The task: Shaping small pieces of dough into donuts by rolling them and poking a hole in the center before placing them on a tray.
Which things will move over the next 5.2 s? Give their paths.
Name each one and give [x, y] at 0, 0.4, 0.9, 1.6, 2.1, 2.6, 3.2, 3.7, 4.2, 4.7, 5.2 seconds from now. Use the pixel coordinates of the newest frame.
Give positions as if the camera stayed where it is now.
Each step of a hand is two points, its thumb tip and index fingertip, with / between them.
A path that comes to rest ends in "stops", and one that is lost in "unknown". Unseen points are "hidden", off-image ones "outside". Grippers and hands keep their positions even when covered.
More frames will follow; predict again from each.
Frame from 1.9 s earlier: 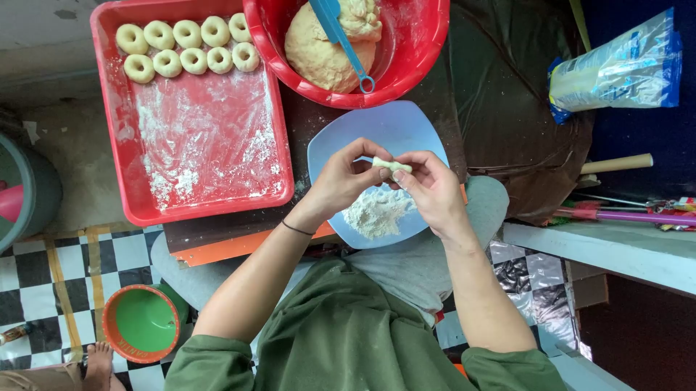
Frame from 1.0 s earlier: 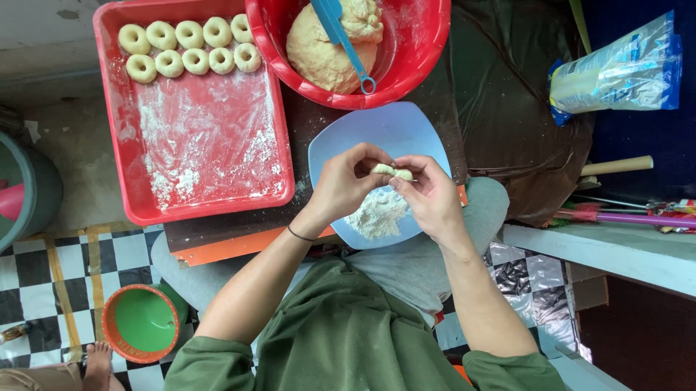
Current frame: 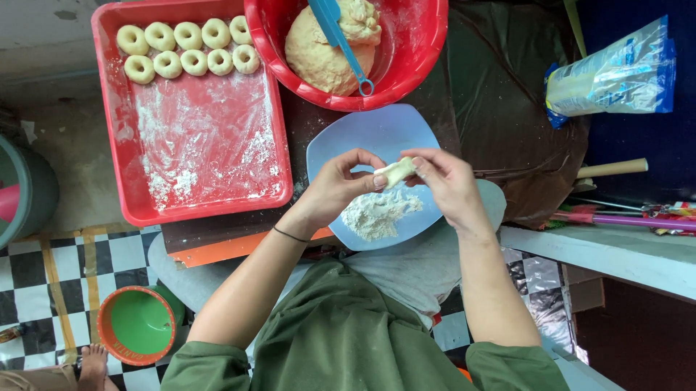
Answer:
small piece of pale dough: [396, 172] [393, 168] [393, 173] [385, 175] [396, 173] [393, 182] hidden hidden hidden hidden [377, 178]
left hand: [385, 181]/[383, 170] [387, 169]/[382, 155] [393, 178]/[391, 162] [395, 181]/[389, 159] [393, 182]/[392, 171] [384, 182]/[381, 170] [303, 121]/[319, 166] [292, 134]/[351, 97] [331, 200]/[352, 134] [308, 174]/[377, 153] [367, 173]/[387, 139]
right hand: [415, 160]/[406, 152] [395, 177]/[388, 163] [389, 191]/[381, 170] [388, 192]/[391, 163] [401, 180]/[404, 167] [407, 182]/[408, 165] [382, 197]/[370, 173] [307, 255]/[315, 154] [322, 222]/[329, 126] [303, 273]/[293, 186] [403, 155]/[408, 85]

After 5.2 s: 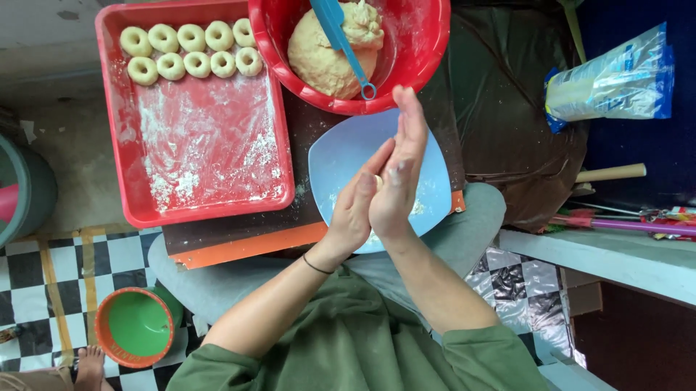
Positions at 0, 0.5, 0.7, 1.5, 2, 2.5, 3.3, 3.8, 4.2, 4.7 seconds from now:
small piece of pale dough: [377, 182] [361, 180] [356, 179] [334, 176] [341, 174] [358, 179] [389, 188] [395, 204] [398, 191] hidden
left hand: [368, 177]/[387, 143] [292, 138]/[347, 107] [363, 176]/[396, 155] [319, 149]/[342, 165] [354, 165]/[369, 171] [323, 135]/[381, 104] [384, 155]/[421, 154] [402, 175]/[425, 168] [396, 171]/[426, 156] [345, 141]/[396, 119]
right hand: [404, 160]/[409, 90] [285, 255]/[290, 162] [340, 177]/[349, 85] [401, 162]/[399, 123] [434, 154]/[422, 129] [317, 241]/[320, 161] [437, 167]/[432, 101] [410, 168]/[435, 112] [487, 152]/[470, 92] [353, 223]/[364, 119]

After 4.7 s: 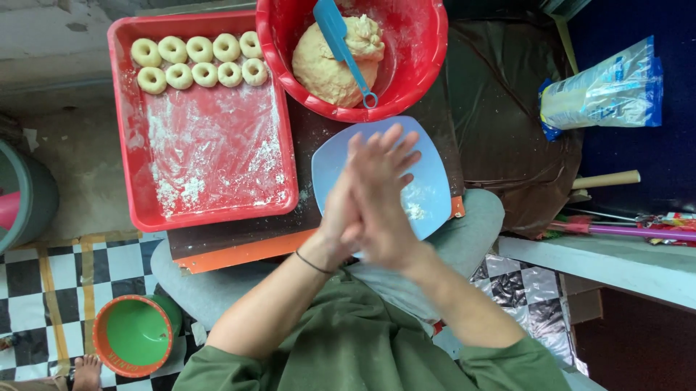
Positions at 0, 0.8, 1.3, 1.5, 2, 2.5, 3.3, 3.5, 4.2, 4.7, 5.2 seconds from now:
small piece of pale dough: hidden hidden [399, 191] [403, 204] hidden hidden [378, 227] hidden hidden hidden [391, 218]
left hand: [351, 148]/[400, 127] [402, 209]/[427, 176] [388, 174]/[415, 164] [394, 187]/[418, 183] [375, 169]/[428, 151] [406, 203]/[433, 197] [377, 161]/[409, 140] [390, 194]/[416, 146] [354, 155]/[413, 144] [362, 153]/[407, 138] [399, 171]/[393, 124]
right hand: [360, 225]/[370, 126] [423, 199]/[429, 115] [460, 168]/[453, 108] [412, 171]/[410, 111] [344, 263]/[351, 169] [424, 191]/[432, 115] [381, 261]/[375, 161] [390, 216]/[398, 120] [335, 267]/[340, 165] [367, 224]/[369, 131] [362, 274]/[368, 178]

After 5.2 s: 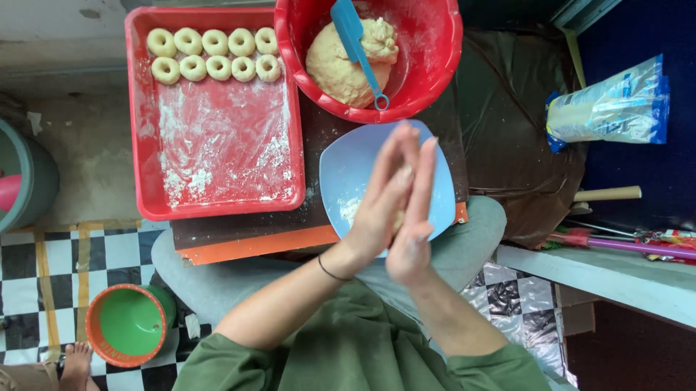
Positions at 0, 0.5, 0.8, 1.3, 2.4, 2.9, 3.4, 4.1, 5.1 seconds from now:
small piece of pale dough: [398, 220] hidden hidden hidden hidden [408, 158] hidden hidden hidden
left hand: [408, 175]/[403, 128] [434, 217]/[428, 145] [417, 170]/[423, 117] [410, 197]/[415, 159] [384, 200]/[385, 168] [348, 225]/[340, 226] [332, 209]/[327, 201] [337, 212]/[330, 200] [337, 209]/[332, 205]
right hand: [369, 275]/[378, 180] [392, 260]/[397, 168] [395, 263]/[400, 175] [430, 195]/[429, 120] [401, 187]/[395, 174] [407, 166]/[412, 141] [370, 185]/[367, 159] [379, 159]/[393, 131] [380, 182]/[365, 161]

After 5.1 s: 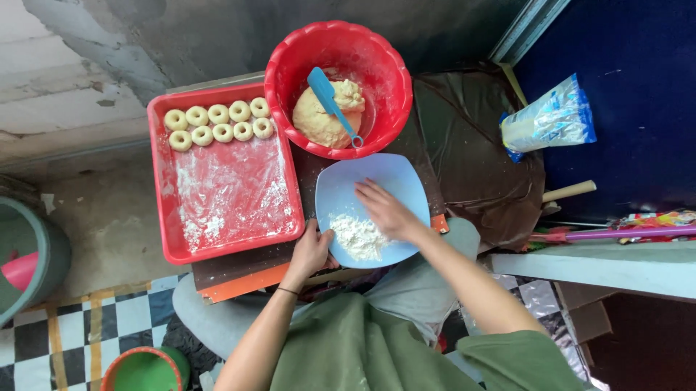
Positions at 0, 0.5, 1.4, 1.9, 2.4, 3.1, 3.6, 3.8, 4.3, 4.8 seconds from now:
right hand: [367, 207]/[353, 191] [377, 200]/[371, 187] [382, 200]/[378, 190] [381, 180]/[382, 165] [364, 204]/[358, 187] [372, 189]/[370, 173] [373, 201]/[371, 181] [385, 180]/[380, 165] [389, 179]/[390, 166] [372, 194]/[380, 169]

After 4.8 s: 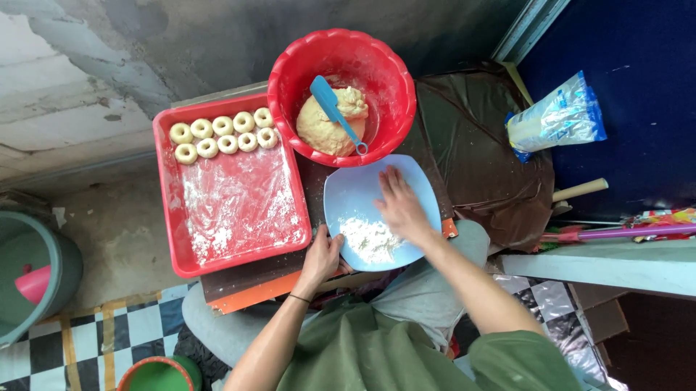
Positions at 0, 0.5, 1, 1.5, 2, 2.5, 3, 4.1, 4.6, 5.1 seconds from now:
right hand: [375, 199]/[381, 173] [388, 197]/[376, 188] [389, 204]/[378, 190] [385, 200]/[377, 192] [390, 204]/[379, 183] [385, 192]/[380, 180] [394, 191]/[392, 180] [378, 185]/[381, 177] [383, 190]/[380, 178] [371, 207]/[364, 189]

